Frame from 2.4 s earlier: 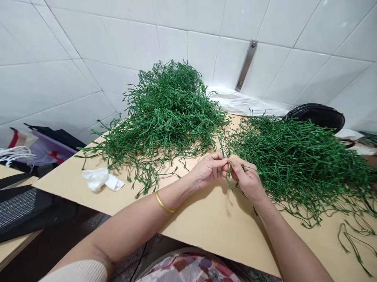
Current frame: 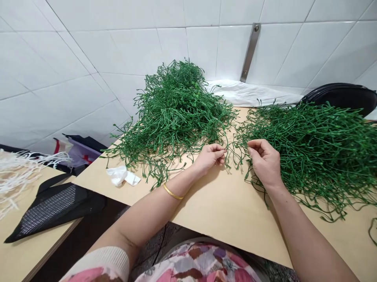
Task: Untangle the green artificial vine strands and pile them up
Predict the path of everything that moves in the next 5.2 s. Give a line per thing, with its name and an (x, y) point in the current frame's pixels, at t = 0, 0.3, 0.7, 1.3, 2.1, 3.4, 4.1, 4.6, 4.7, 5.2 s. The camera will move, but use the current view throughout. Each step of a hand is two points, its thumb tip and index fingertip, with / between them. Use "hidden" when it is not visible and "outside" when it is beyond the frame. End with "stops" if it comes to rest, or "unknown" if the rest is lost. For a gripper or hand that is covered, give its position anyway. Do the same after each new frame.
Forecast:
small tangle of green vine strands: (235, 152) (234, 153) (232, 152) (229, 148) (228, 147) (233, 145) (225, 151) (228, 157) stops
left hand: (228, 151)/(225, 153) (224, 154)/(226, 147) (227, 151)/(225, 151) (228, 149)/(224, 153) (222, 141)/(221, 149) (224, 141)/(221, 148) (225, 149)/(223, 153) (232, 154)/(227, 157) (231, 159)/(227, 158) (224, 161)/(223, 161)
right hand: (250, 149)/(248, 146) (249, 150)/(245, 148) (248, 153)/(240, 151) (232, 156)/(229, 149) (236, 150)/(235, 154) (245, 149)/(243, 150) (239, 161)/(229, 152) (233, 155)/(227, 151) (234, 156)/(227, 152) (230, 159)/(228, 158)

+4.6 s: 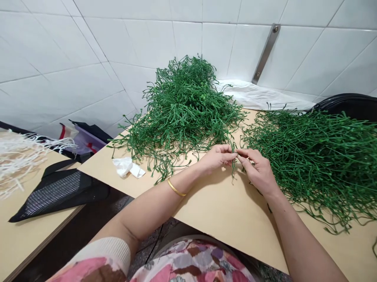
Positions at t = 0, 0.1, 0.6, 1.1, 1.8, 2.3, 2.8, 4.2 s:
left hand: (240, 156)/(234, 159) (238, 160)/(234, 160) (230, 163)/(229, 162) (237, 160)/(234, 158) (241, 163)/(236, 164) (241, 160)/(235, 158) (237, 156)/(234, 158) (234, 151)/(228, 154)
right hand: (241, 157)/(234, 153) (241, 158)/(234, 154) (236, 161)/(234, 160) (240, 158)/(233, 155) (240, 154)/(242, 162) (276, 145)/(266, 150) (239, 157)/(238, 157) (227, 178)/(231, 186)

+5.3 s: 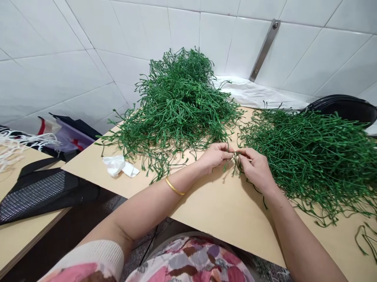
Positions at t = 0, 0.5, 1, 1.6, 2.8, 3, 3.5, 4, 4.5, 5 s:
small tangle of green vine strands: (234, 159) (231, 163) (231, 165) (237, 159) (220, 149) (225, 154) (231, 156) (236, 158) (233, 160) (232, 156)
green artificial vine strand: hidden hidden hidden (254, 158) (266, 171) (274, 157) hidden hidden hidden hidden
left hand: (234, 156)/(233, 154) (237, 154)/(233, 156) (241, 158)/(235, 162) (239, 150)/(232, 154) (233, 143)/(225, 146) (228, 139)/(234, 148) (230, 144)/(241, 146) (237, 151)/(242, 144) (239, 150)/(242, 142) (234, 150)/(233, 154)
right hand: (241, 156)/(235, 156) (239, 159)/(234, 156) (240, 159)/(239, 165) (260, 144)/(257, 153) (252, 164)/(250, 178) (263, 149)/(263, 148) (249, 151)/(241, 154) (240, 151)/(235, 153) (235, 155)/(238, 148) (237, 155)/(238, 150)

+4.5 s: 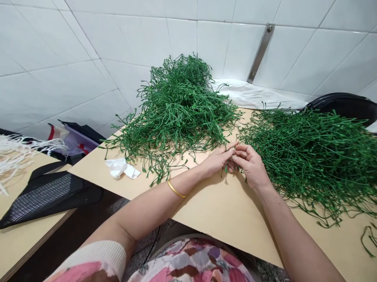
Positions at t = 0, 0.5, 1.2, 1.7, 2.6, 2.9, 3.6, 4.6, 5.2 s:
green artificial vine strand: hidden hidden hidden hidden hidden hidden hidden (232, 156) (268, 177)
left hand: (237, 150)/(240, 142) (232, 150)/(231, 154) (235, 156)/(228, 156) (236, 157)/(229, 157) (233, 159)/(233, 161) (241, 156)/(230, 163) (236, 150)/(230, 158) (232, 150)/(226, 161) (236, 147)/(227, 158)
right hand: (232, 155)/(236, 149) (235, 155)/(236, 151) (233, 154)/(230, 148) (235, 157)/(231, 153) (236, 156)/(234, 159) (236, 153)/(238, 163) (247, 151)/(243, 151) (235, 160)/(232, 161) (272, 153)/(271, 166)

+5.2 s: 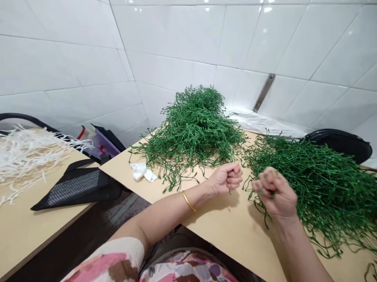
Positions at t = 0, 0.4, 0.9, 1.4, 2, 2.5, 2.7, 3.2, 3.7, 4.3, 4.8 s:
loose clump of green vine strands: hidden hidden hidden hidden (252, 94) (256, 92) (236, 128) (239, 190) (240, 219) (232, 207) (229, 204)
left hand: (241, 164)/(234, 174) (244, 173)/(244, 177) (244, 173)/(242, 174) (248, 172)/(243, 173) (217, 154)/(212, 148) (221, 144)/(228, 129) (219, 139)/(225, 127) (215, 138)/(219, 131) (217, 138)/(222, 126) unknown
right hand: (270, 172)/(270, 184) (276, 182)/(278, 178) (281, 172)/(289, 180) (235, 149)/(236, 151) (278, 86)/(274, 83) (279, 106)/(274, 99) (263, 136)/(260, 134) (252, 204)/(246, 208) (271, 247)/(260, 252) (263, 224)/(259, 229) (255, 218)/(252, 225)

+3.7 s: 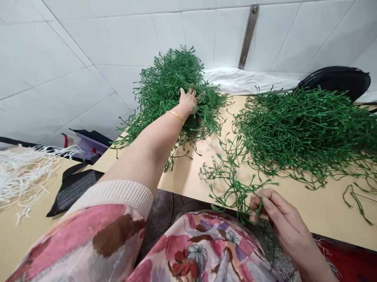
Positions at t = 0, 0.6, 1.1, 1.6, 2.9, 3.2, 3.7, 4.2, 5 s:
loose clump of green vine strands: (231, 180) (225, 172) (223, 170) (220, 175) (221, 166) (221, 166) (225, 170) (230, 159) (220, 162)
right hand: (259, 196)/(251, 201) (254, 179)/(252, 184) (247, 176)/(246, 182) (242, 176)/(242, 182) (240, 173)/(241, 179) (241, 173)/(243, 180) (241, 174)/(241, 179) (244, 172)/(246, 181) (231, 189)/(224, 179)

